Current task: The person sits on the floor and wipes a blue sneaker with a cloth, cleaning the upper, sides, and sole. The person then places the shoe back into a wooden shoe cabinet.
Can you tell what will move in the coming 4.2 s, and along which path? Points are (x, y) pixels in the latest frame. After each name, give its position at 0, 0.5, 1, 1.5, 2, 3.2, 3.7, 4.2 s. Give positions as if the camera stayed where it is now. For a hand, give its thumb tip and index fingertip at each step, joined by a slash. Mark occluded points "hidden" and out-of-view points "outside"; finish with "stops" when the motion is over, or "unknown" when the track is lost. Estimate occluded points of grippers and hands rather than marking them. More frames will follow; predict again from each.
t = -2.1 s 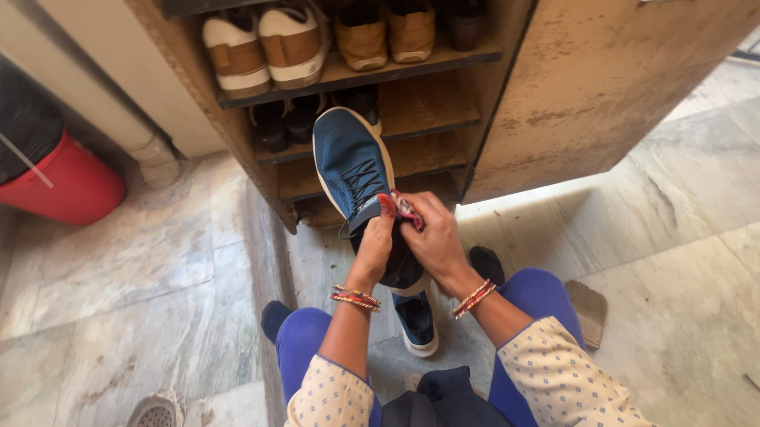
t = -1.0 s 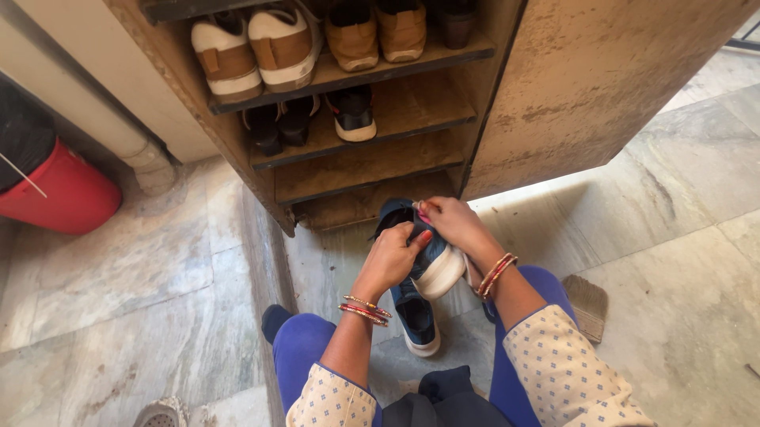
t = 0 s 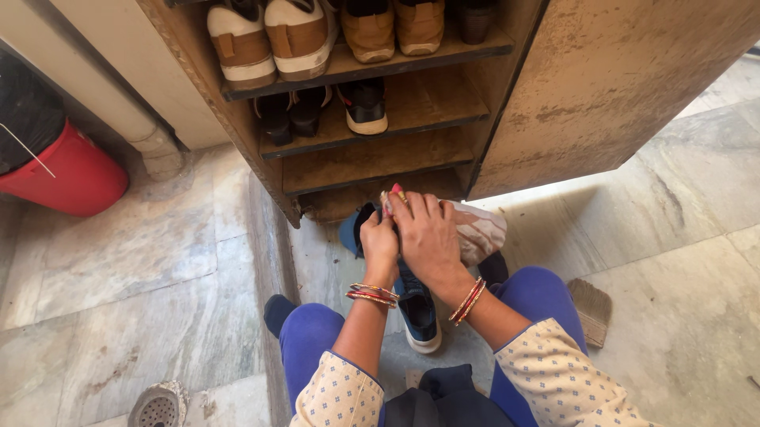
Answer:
blue sneaker with white sole: (370, 228) (381, 199) (377, 194) (370, 240) (381, 206) (372, 188) (388, 200) (383, 193)
pink and beige patterned cloth: (465, 228) (394, 206) (393, 211) (411, 188) (405, 171) (405, 197) (400, 187) (417, 194)
left hand: (389, 207)/(397, 209) (352, 201)/(363, 201) (352, 193)/(373, 190) (403, 198)/(418, 222) (385, 194)/(402, 184) (355, 189)/(359, 180) (380, 189)/(392, 185) (392, 195)/(391, 188)
right hand: (396, 219)/(392, 192) (386, 234)/(377, 208) (388, 231)/(389, 210) (412, 200)/(411, 175) (398, 201)/(394, 167) (421, 218)/(414, 192) (417, 208)/(402, 183) (418, 204)/(420, 177)

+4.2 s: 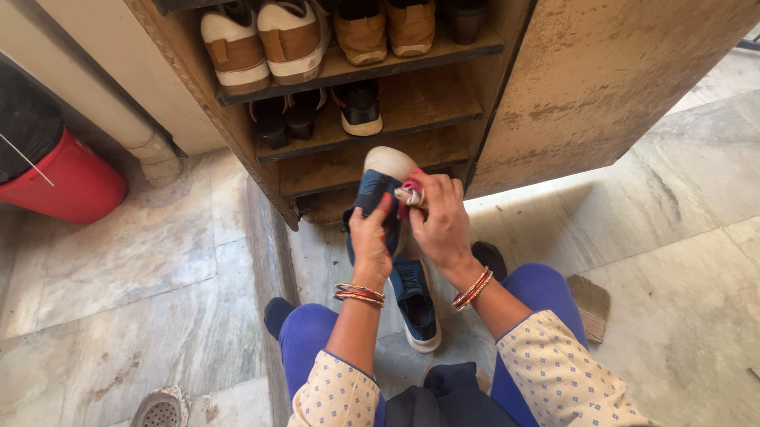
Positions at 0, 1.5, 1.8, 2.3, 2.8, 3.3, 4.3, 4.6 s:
blue sneaker with white sole: (378, 193) (389, 194) (384, 202) (371, 193) (366, 187) (382, 200) (366, 233) (363, 240)
pink and beige patterned cloth: (411, 193) (384, 189) (391, 184) (399, 196) (412, 203) (404, 194) (433, 218) (421, 240)
left hand: (387, 196)/(385, 188) (344, 200)/(379, 181) (372, 195)/(388, 187) (338, 197)/(360, 187) (328, 200)/(349, 182) (354, 189)/(381, 188) (406, 205)/(405, 217) (382, 198)/(382, 219)
right hand: (411, 203)/(413, 177) (393, 220)/(372, 200) (401, 210)/(387, 191) (402, 208)/(404, 195) (410, 213)/(417, 202) (404, 210)/(405, 194) (431, 203)/(425, 186) (414, 224)/(406, 210)

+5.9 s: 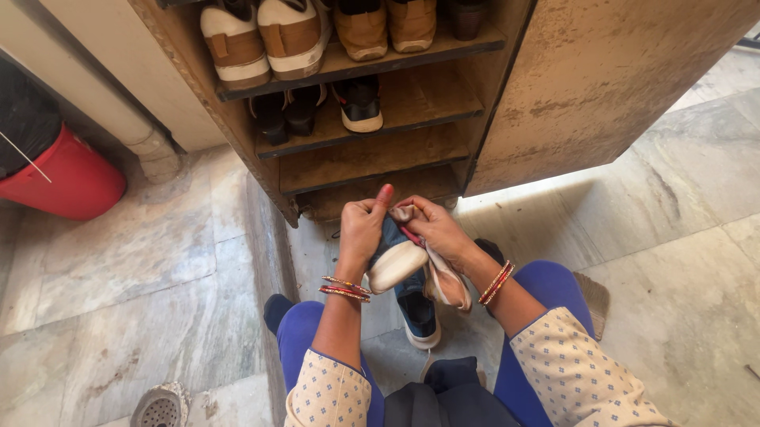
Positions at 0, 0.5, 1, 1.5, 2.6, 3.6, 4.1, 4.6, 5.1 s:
blue sneaker with white sole: (391, 247) (399, 249) (407, 224) (394, 179) (421, 182) (386, 218) (388, 229) (387, 227) (375, 212)
pink and beige patterned cloth: (432, 259) (437, 247) (445, 236) (432, 200) (478, 184) (476, 180) (430, 215) (398, 213) (443, 173)
left hand: (388, 188)/(392, 216) (429, 218)/(411, 245) (427, 211)/(415, 231) (357, 189)/(396, 187) (409, 195)/(412, 218) (435, 217)/(427, 228) (428, 246)/(436, 226) (432, 241)/(441, 213) (423, 207)/(415, 210)
right hand: (403, 221)/(395, 212) (416, 196)/(411, 194) (433, 204)/(436, 180) (420, 205)/(427, 178) (487, 160)/(503, 141) (467, 177)/(461, 161) (417, 218)/(403, 202) (396, 230)/(378, 212) (442, 185)/(431, 163)

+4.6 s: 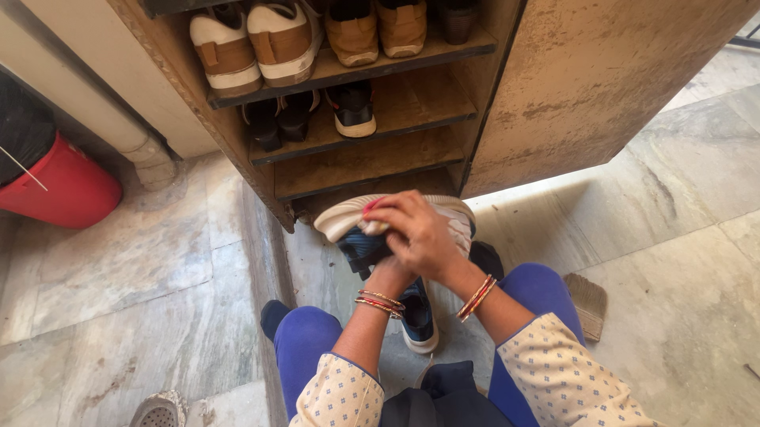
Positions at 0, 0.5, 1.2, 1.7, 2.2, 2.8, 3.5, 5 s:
blue sneaker with white sole: (382, 231) (367, 217) (377, 198) (356, 183) (335, 184) (348, 197) (386, 166) (414, 109)
pink and beige patterned cloth: (392, 217) (436, 178) (452, 177) (389, 242) (376, 296) (396, 306) (433, 253) (430, 193)
left hand: (427, 244)/(436, 217) (417, 211)/(409, 214) (360, 197)/(377, 192) (329, 195)/(353, 180) (310, 198)/(332, 180) (328, 210)/(348, 192) (392, 189)/(414, 180) (419, 156)/(390, 144)
right hand: (389, 234)/(372, 215) (435, 189)/(424, 167) (443, 171)/(463, 145) (384, 226)/(397, 195) (345, 279)/(373, 222) (379, 255)/(386, 242) (428, 200)/(418, 201) (429, 156)/(438, 146)

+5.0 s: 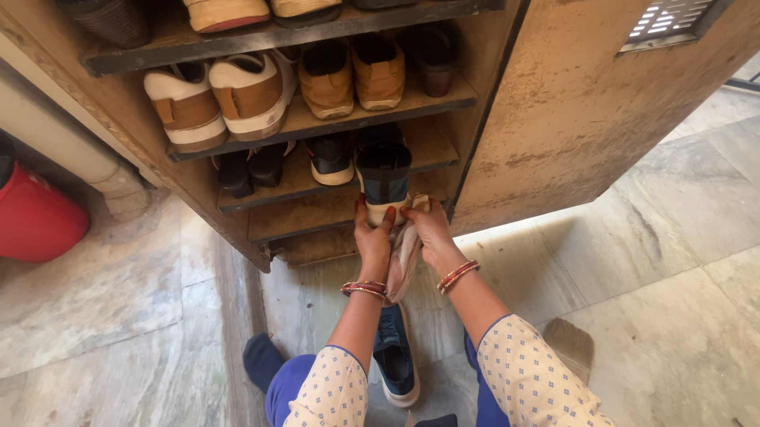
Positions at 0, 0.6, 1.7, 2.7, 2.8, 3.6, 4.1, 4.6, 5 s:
blue sneaker with white sole: (384, 170) (374, 165) (373, 152) stops
blue sneaker with white sole: (393, 353) (393, 353) (393, 353) (393, 353) (393, 353) (390, 337) (392, 309) (343, 281) (339, 285)
pink and beige patterned cloth: (405, 247) (400, 228) (387, 214) (427, 305) (425, 304) (408, 284) (397, 270) (358, 230) (355, 215)
left hand: (393, 209)/(365, 194) (385, 194)/(357, 181) (369, 185)/(365, 174) (419, 284)/(414, 287) (423, 306)/(421, 304) (405, 365)/(406, 361) (395, 284)/(387, 276) (338, 254)/(343, 255) (356, 242)/(365, 252)
right hand: (404, 209)/(414, 197) (395, 193)/(406, 180) (379, 196)/(381, 171) (409, 280)/(405, 265) (409, 289)/(399, 267) (406, 288)/(396, 266) (394, 273)/(391, 248) (363, 237)/(369, 211) (367, 219)/(367, 190)

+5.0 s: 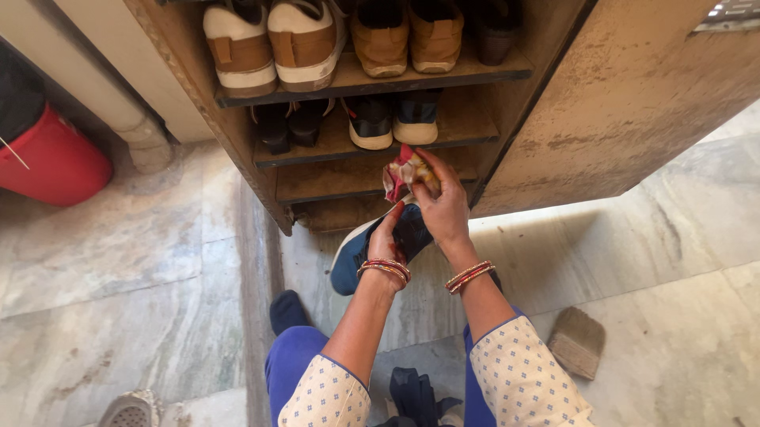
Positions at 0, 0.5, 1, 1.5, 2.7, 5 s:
blue sneaker with white sole: (375, 247) (380, 216) (368, 230) (334, 247) (374, 217) (355, 232)
pink and beige patterned cloth: (406, 176) (439, 181) (367, 192) (391, 182) (419, 166) (365, 229)
left hand: (398, 206)/(404, 217) (364, 196)/(380, 193) (335, 191)/(365, 175) (388, 198)/(384, 223) (392, 190)/(410, 203) (331, 205)/(341, 196)
right hand: (417, 181)/(421, 152) (448, 170)/(458, 145) (356, 216)/(351, 185) (389, 187)/(395, 165) (415, 177)/(426, 148) unknown

